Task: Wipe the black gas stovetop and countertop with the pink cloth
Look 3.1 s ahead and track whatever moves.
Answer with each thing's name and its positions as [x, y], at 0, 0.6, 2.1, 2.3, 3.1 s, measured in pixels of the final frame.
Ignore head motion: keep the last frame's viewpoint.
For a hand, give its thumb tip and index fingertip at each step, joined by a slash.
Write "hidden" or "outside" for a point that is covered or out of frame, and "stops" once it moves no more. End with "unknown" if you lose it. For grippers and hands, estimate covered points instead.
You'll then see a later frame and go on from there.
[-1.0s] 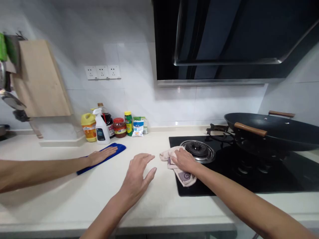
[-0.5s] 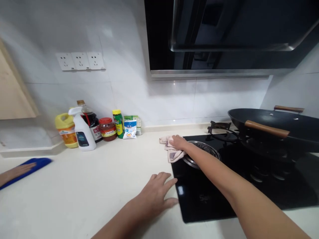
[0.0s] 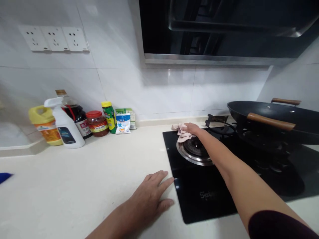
pink cloth: [183, 133] [213, 151] [171, 148] [173, 158] [223, 174]
left hand: [171, 203]/[174, 180] [172, 200]/[174, 180] [171, 204]/[172, 182] [169, 192]/[170, 177] [170, 194]/[170, 182]
right hand: [183, 129]/[184, 128] [208, 147]/[210, 143] [165, 146]/[173, 143] [172, 157]/[175, 153] [203, 141]/[210, 141]

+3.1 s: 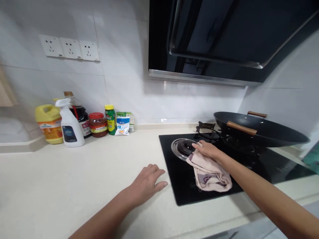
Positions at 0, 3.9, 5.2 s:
pink cloth: [209, 171] [203, 164] [205, 167]
right hand: [193, 143]/[199, 144] [205, 157]/[200, 153] [199, 161]/[201, 161]

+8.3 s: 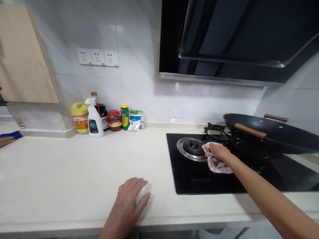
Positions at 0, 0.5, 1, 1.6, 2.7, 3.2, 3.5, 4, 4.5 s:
pink cloth: [216, 159] [199, 138] [182, 136] [175, 154] [191, 167] [189, 167] [176, 177] [211, 168] [182, 181]
right hand: [208, 148]/[208, 151] [191, 135]/[193, 137] [181, 137]/[184, 137] [183, 161]/[185, 159] [196, 175]/[192, 161] [190, 183]/[191, 164] [177, 194]/[180, 176] [215, 175]/[214, 167] [179, 200]/[176, 181]

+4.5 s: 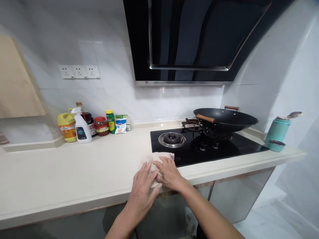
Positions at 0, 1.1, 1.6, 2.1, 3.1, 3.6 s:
pink cloth: [159, 164] [182, 142] [171, 131] [147, 132] [137, 175] [145, 157]
left hand: [156, 183]/[159, 170] [143, 153]/[144, 150] [141, 157]/[143, 156] [128, 140]/[129, 135] [124, 140]/[126, 139] [127, 139]/[128, 138]
right hand: [155, 175]/[154, 163] [188, 141]/[188, 140] [170, 131]/[174, 130] [143, 133]/[146, 128] [140, 181]/[135, 173] [153, 143]/[153, 142]

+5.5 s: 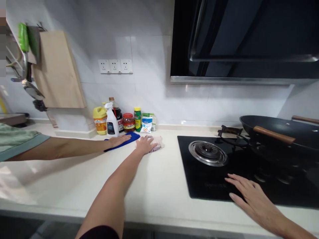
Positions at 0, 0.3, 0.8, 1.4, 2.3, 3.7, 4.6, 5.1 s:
pink cloth: [153, 143] [148, 158] [133, 197] [162, 148] [185, 211] [232, 223] [203, 178] [234, 182]
left hand: [158, 144]/[155, 140] [150, 160]/[149, 152] [131, 202]/[136, 185] [167, 147]/[161, 143] [198, 231]/[188, 207] outside/[230, 209] [210, 188]/[198, 168] [270, 198]/[248, 177]
right hand: [231, 196]/[225, 182] [230, 194]/[225, 181] [234, 195]/[226, 181] [262, 203]/[254, 189] [267, 204]/[256, 190] [268, 206]/[255, 190] [272, 205]/[258, 191] [278, 200]/[262, 186]

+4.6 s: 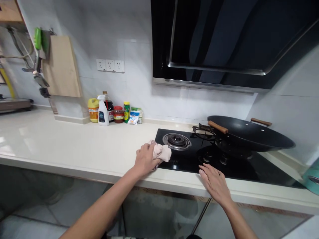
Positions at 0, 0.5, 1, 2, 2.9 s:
pink cloth: [159, 154] [182, 159] [193, 171] [237, 177] [180, 166]
left hand: [160, 159]/[157, 147] [199, 168]/[194, 157] [214, 194]/[209, 170] [124, 160]/[125, 158] [127, 161]/[127, 156]
right hand: [200, 173]/[198, 167] [204, 169]/[201, 163] [210, 166]/[205, 162] [233, 174]/[233, 167] [175, 163]/[173, 153]

